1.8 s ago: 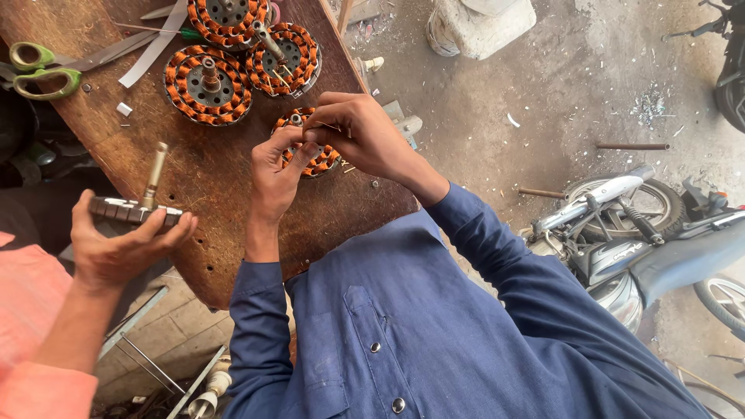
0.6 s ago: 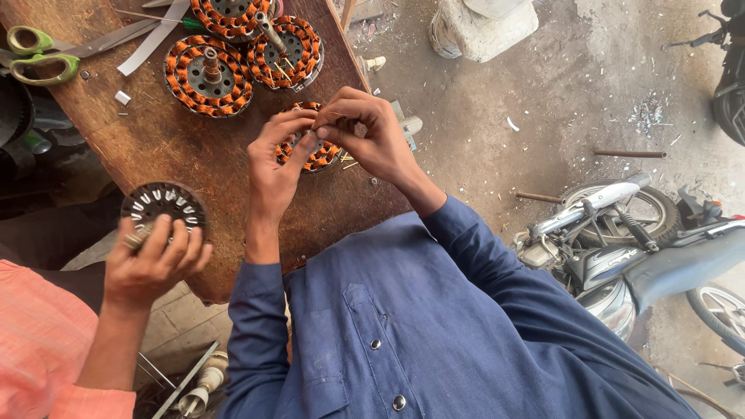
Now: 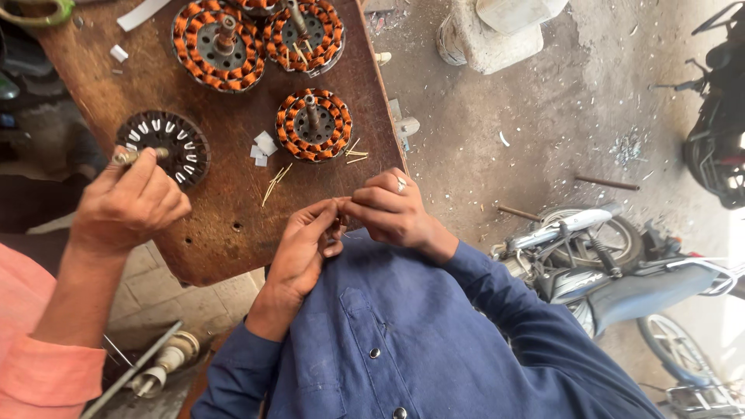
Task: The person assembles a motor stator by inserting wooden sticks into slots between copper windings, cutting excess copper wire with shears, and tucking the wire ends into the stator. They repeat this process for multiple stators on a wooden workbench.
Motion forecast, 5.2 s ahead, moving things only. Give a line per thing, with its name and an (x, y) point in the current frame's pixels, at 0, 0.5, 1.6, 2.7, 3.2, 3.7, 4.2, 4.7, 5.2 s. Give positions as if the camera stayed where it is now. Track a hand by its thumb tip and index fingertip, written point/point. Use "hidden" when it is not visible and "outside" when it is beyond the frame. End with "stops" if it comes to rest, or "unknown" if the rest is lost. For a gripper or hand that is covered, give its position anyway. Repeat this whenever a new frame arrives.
green-handled scissors: (47, 9) (47, 9) (47, 9) (382, 167) (394, 179) (400, 194) (407, 230) (413, 222) (390, 232)
bunch of thin copper lead wires: (335, 189) (352, 171) hidden (325, 184) (340, 193) (347, 196) (333, 206) (327, 198) (332, 204)
left hand: (331, 203)/(347, 205) (357, 192)/(365, 199) (369, 174)/(375, 182) (324, 207)/(330, 216) (344, 225)/(348, 235) (357, 231)/(362, 242) (346, 242)/(353, 251) (340, 240)/(349, 245) (347, 246)/(350, 246)
right hand: (362, 214)/(343, 204) (358, 208)/(349, 186) (63, 47)/outside (391, 221)/(381, 197) (380, 208)/(404, 196) (406, 222)/(414, 208) (450, 243)/(417, 233) (448, 236)/(427, 228) (430, 253)/(413, 231)

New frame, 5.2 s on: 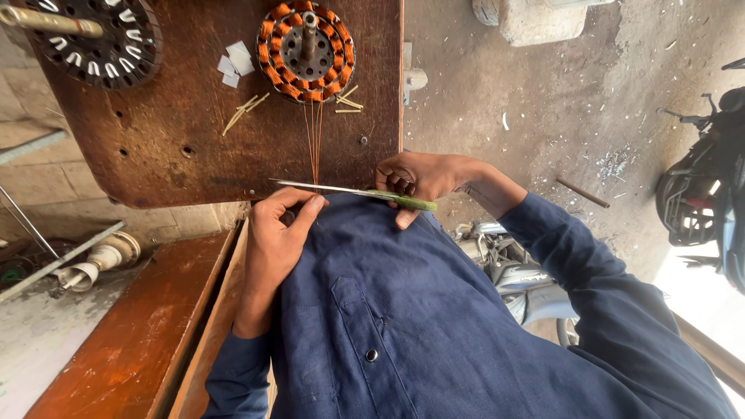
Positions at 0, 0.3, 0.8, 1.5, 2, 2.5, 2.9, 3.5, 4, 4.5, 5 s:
green-handled scissors: (367, 193) (365, 195) (364, 195) (363, 197) (412, 185) (404, 96) (392, 63) (369, 12) stops
bunch of thin copper lead wires: (314, 149) (315, 148) (319, 146) (321, 149) (323, 140) (323, 126) (323, 115) (324, 97) (314, 92) (333, 76) (347, 69)
small pale wooden stick: hidden hidden hidden hidden hidden hidden hidden hidden hidden (368, 84) (379, 43)
left hand: (319, 199)/(323, 199) (320, 199)/(323, 197) (326, 197)/(326, 192) (328, 200)/(331, 198) (221, 246)/(230, 255) (236, 159)/(236, 143) (340, 124)/(358, 92) (322, 94)/(320, 80) (311, 85)/(303, 78) (335, 71)/(321, 64) (348, 67)/(333, 57)
right hand: (403, 229)/(390, 200) (402, 231)/(390, 203) (398, 234)/(389, 201) (395, 234)/(391, 205) (445, 240)/(422, 198) (392, 139)/(427, 118) (389, 111)/(408, 86) (357, 120)/(360, 96) (354, 118)/(354, 99) (370, 91)/(369, 88) (377, 55)/(377, 41)

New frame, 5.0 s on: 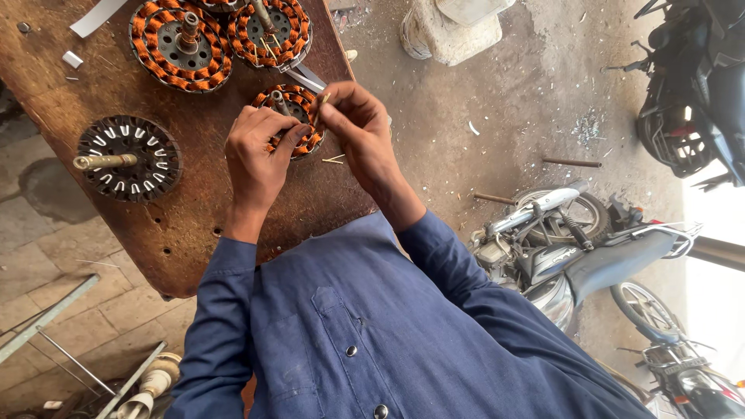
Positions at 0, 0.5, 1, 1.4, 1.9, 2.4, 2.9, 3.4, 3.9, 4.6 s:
small pale wooden stick: (325, 100) (326, 80) (325, 82) (327, 80) (323, 85) (313, 106) (323, 103) (320, 105) (321, 109) (321, 112)
left hand: (309, 126)/(295, 123) (318, 123)/(306, 120) (319, 125)/(307, 121) (320, 125)/(309, 123) (318, 125)/(306, 122) (315, 122)/(307, 118) (320, 127)/(307, 122) stops
right hand: (326, 108)/(323, 99) (325, 89)/(323, 81) (324, 93)/(322, 83) (325, 89)/(325, 82) (320, 96)/(320, 87) (314, 115)/(316, 105) (323, 113)/(323, 104) stops

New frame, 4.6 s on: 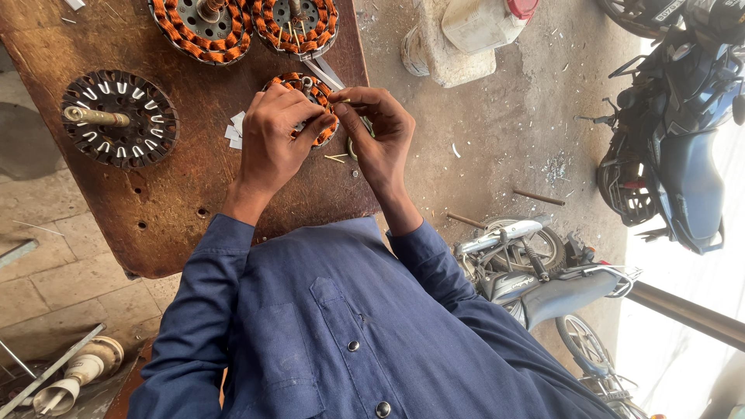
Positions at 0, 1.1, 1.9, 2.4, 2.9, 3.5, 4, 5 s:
bunch of thin copper lead wires: (329, 112) (321, 113) (310, 116) (309, 118) (310, 117) (321, 113) stops
small pale wooden stick: (338, 102) (328, 109) (308, 110) (316, 106) (321, 102) (327, 106) hidden hidden
left hand: (339, 119)/(323, 114) (326, 119)/(316, 112) (316, 118)/(307, 111) (312, 122)/(306, 110) (315, 122)/(310, 115) (321, 120)/(310, 110) (328, 119)/(319, 111) (331, 130)/(323, 121)
right hand: (339, 107)/(342, 97) (341, 113)/(343, 81) (305, 126)/(312, 110) (303, 126)/(313, 110) (314, 133)/(330, 94) (334, 106)/(336, 92) stops

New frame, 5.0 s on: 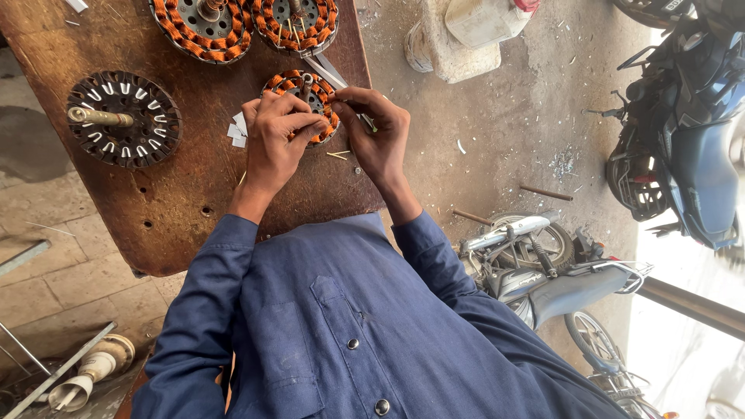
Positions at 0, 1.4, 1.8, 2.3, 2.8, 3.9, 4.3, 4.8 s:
right hand: (337, 107)/(337, 93) (335, 109)/(357, 68) (333, 112)/(354, 71) (327, 115)/(349, 75) (329, 116)/(337, 109) (335, 126)/(343, 123) stops

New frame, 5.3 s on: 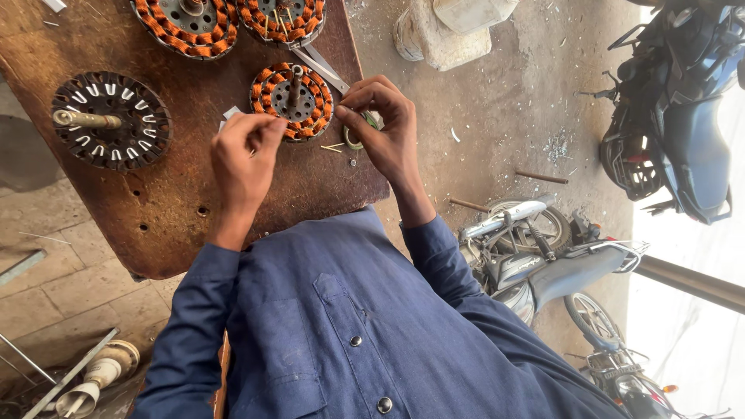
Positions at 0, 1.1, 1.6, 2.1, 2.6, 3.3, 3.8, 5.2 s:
bunch of thin copper lead wires: (312, 116) (323, 107) (312, 93) (303, 93) (301, 85) hidden hidden (303, 120)
small pale wooden stick: (334, 144) (334, 144) (334, 144) (334, 144) (334, 144) (323, 149) (327, 149) (313, 109)
left hand: (286, 119)/(278, 121) (321, 97)/(316, 98) (298, 93)/(278, 97) (302, 85)/(286, 93) (303, 83)/(287, 90) (223, 85)/(225, 99) (308, 146)/(297, 123) (302, 121)/(290, 118)
right hand: (339, 112)/(345, 108) (325, 118)/(332, 112) (330, 87)/(335, 86) (302, 91)/(309, 91) (334, 97)/(323, 57) (338, 153)/(332, 145) (332, 152)/(335, 147) (315, 114)/(318, 92)

